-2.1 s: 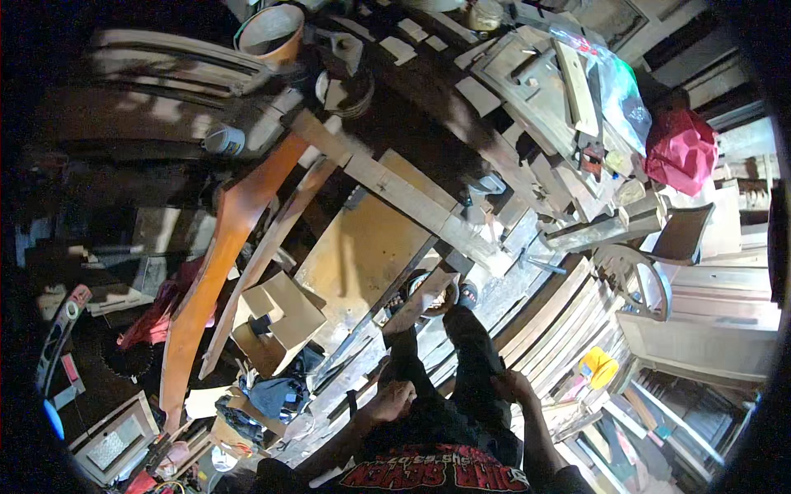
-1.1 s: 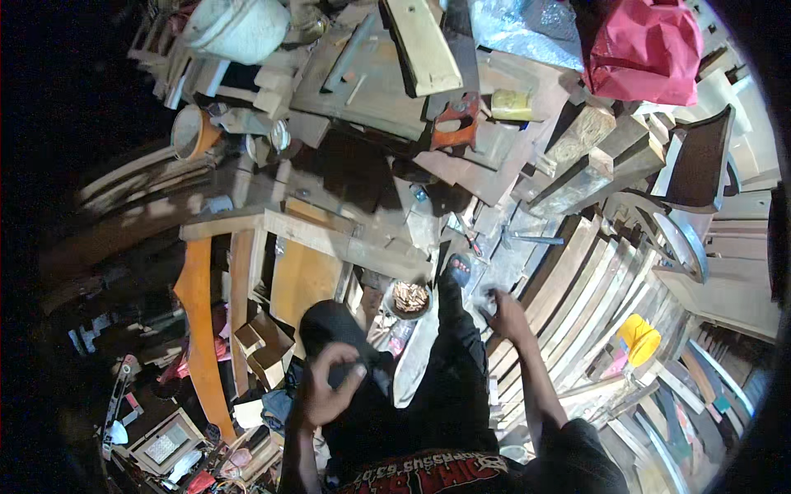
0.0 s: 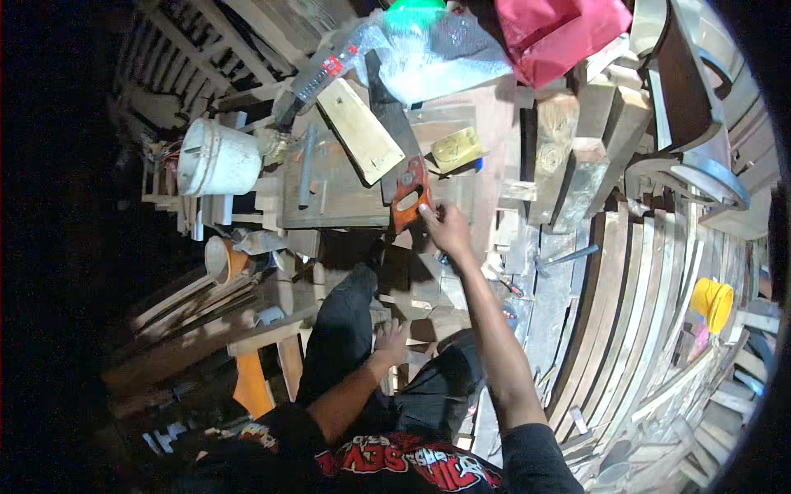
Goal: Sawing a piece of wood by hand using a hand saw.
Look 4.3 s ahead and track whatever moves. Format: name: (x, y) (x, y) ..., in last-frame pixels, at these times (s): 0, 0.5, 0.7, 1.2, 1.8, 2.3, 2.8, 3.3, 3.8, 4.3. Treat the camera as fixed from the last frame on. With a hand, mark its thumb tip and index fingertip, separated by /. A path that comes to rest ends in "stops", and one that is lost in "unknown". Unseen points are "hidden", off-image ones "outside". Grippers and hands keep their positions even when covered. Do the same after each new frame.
hand saw with red-brown handle: (395, 128) (425, 181) (439, 167) (442, 121) stops
left hand: (416, 355)/(408, 322) (396, 356)/(406, 327) (395, 355)/(406, 324) (401, 345)/(410, 318) (401, 332)/(410, 311) (406, 323)/(415, 302) (410, 326)/(418, 298) (406, 327)/(413, 301) (406, 331)/(413, 304) (392, 340)/(401, 311)
right hand: (421, 208)/(435, 212) (441, 205)/(456, 208) (447, 203)/(458, 197) (398, 403)/(415, 396) (417, 478)/(425, 480) (351, 475)/(340, 472) (347, 441)/(343, 435) (339, 454)/(346, 448) (331, 438)/(343, 444) (334, 455)/(340, 456)

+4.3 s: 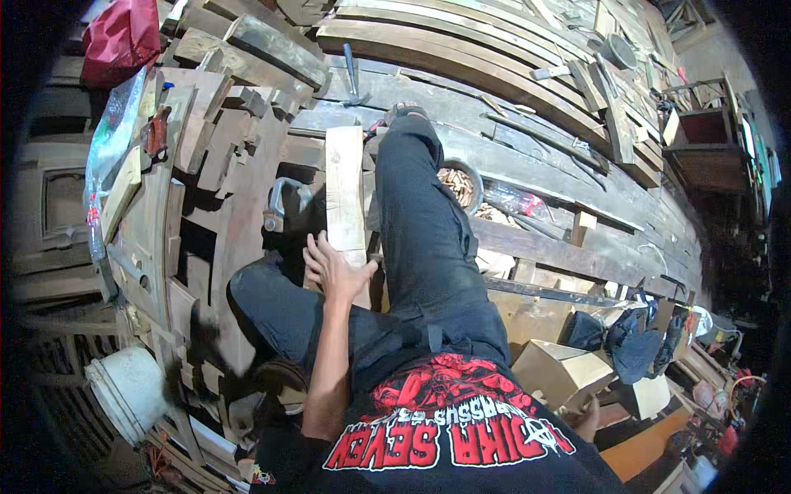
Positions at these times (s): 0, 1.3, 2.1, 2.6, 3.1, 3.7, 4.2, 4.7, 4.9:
hand saw with red-brown handle: (154, 128) (154, 128) (142, 142) (105, 99) (354, 114) (356, 243) (362, 251) (342, 249) (355, 264)
left hand: (370, 263)/(320, 233) (354, 259)/(317, 228) (366, 245)/(328, 227) (366, 247)/(327, 226) (350, 264)/(309, 249) (334, 244)/(304, 242) (335, 246)/(306, 248) (335, 247)/(309, 249) (326, 250)/(307, 248)
right hand: (581, 401)/(584, 392) (286, 74)/(285, 48) (155, 111)/(161, 119) (106, 95)/(109, 73) (545, 173)/(538, 144) (465, 290)/(468, 273) (460, 294)/(469, 284) (453, 291)/(463, 267) (456, 312)/(462, 289)

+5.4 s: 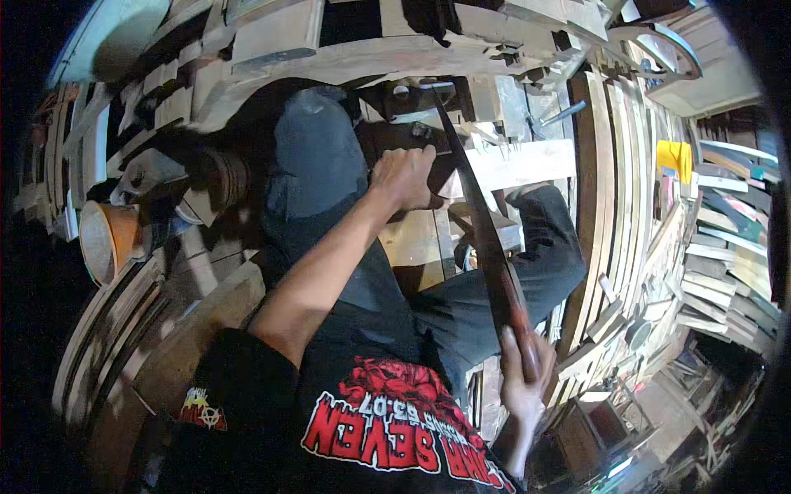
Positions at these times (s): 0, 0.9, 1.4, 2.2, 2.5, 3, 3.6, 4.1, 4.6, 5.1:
hand saw with red-brown handle: (482, 222) (479, 220) (467, 172) (468, 196) (463, 177) (475, 196) (462, 179) (480, 218) (464, 185) (475, 231)
left hand: (442, 195)/(422, 163) (438, 195)/(417, 164) (421, 183)/(419, 154) (415, 176)/(417, 167) (418, 175)/(420, 161) (431, 180)/(424, 159) (424, 184)/(419, 164) (445, 200)/(426, 163) (433, 194)/(422, 165) (420, 180)/(420, 164)
right hand: (508, 340)/(508, 342) (504, 322)/(503, 325) (494, 278)/(505, 275) (500, 281)/(499, 292) (497, 256)/(507, 254) (498, 282)/(505, 278) (478, 284)/(495, 278) (490, 322)/(501, 321) (476, 286)/(490, 286) (477, 333)/(494, 328)

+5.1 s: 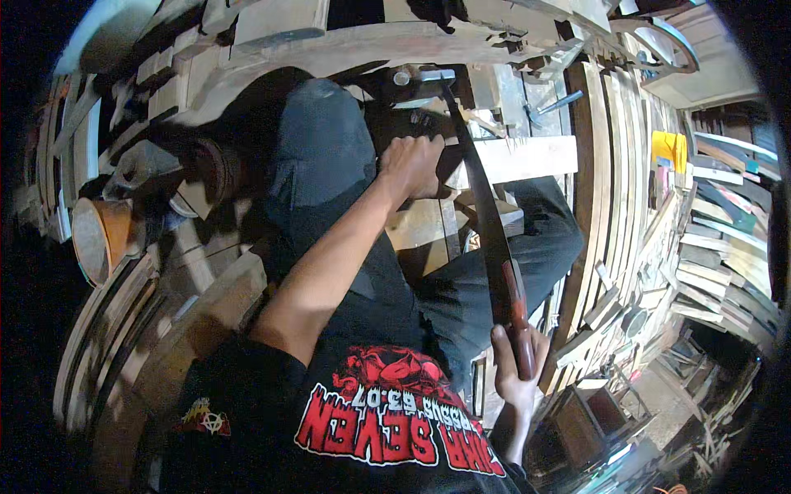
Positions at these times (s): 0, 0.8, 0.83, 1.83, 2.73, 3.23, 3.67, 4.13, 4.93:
hand saw with red-brown handle: (487, 216) (496, 222) (496, 217) (481, 221) (491, 210) (498, 212) (492, 204) (478, 163) (471, 161)
left hand: (427, 166)/(427, 149) (432, 175)/(432, 155) (433, 176)/(431, 155) (419, 173)/(424, 157) (447, 202)/(434, 141) (431, 177)/(433, 165) (447, 194)/(422, 169) (445, 202)/(422, 173) (429, 178)/(425, 169)
right hand: (491, 319)/(506, 313) (514, 346)/(523, 336) (519, 347)/(530, 332) (503, 336)/(496, 325) (509, 303)/(509, 300) (526, 315)/(525, 309) (514, 295)/(516, 293) (504, 247)/(526, 238) (494, 244)/(503, 244)

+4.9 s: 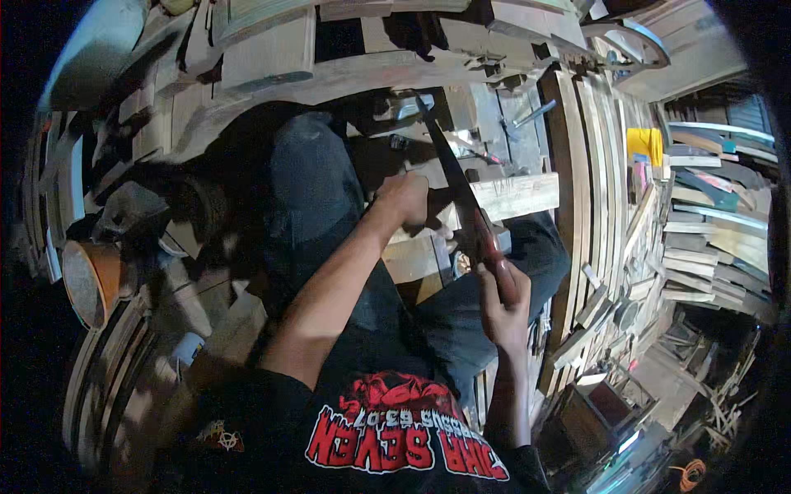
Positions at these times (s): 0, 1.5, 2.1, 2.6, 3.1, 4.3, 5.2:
hand saw with red-brown handle: (461, 191) (470, 225) (466, 191) (475, 229) (475, 209) (456, 197) (479, 263)
right hand: (488, 271)/(496, 269) (487, 306)/(496, 300) (487, 256)/(501, 244) (496, 313)/(502, 304) (494, 278)/(506, 271) (467, 270)/(477, 264) (485, 361)/(487, 357)

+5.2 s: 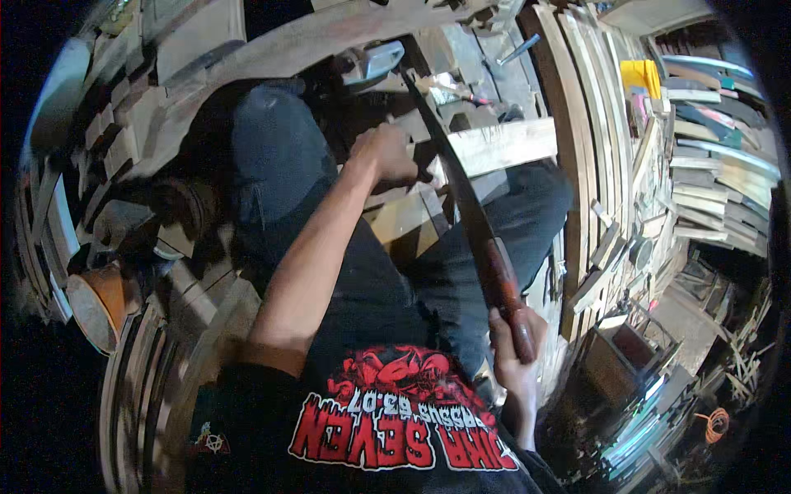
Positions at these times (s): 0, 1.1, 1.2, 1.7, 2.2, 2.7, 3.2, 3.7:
hand saw with red-brown handle: (467, 207) (462, 203) (454, 183) (458, 169) (455, 195) (510, 196) (592, 214) (580, 216)
left hand: (409, 167)/(397, 146) (396, 164)/(384, 145) (398, 160)/(386, 140) (417, 171)/(394, 143) (404, 175)/(400, 147) (416, 184)/(391, 134) (386, 194)/(395, 130) (380, 171)/(386, 116)
right hand: (489, 316)/(492, 311) (486, 310)/(486, 310) (472, 271)/(475, 273) (458, 240)/(462, 244) (461, 296)/(462, 293) (517, 307)/(520, 314) (575, 324)/(582, 325) (572, 301)/(570, 307)

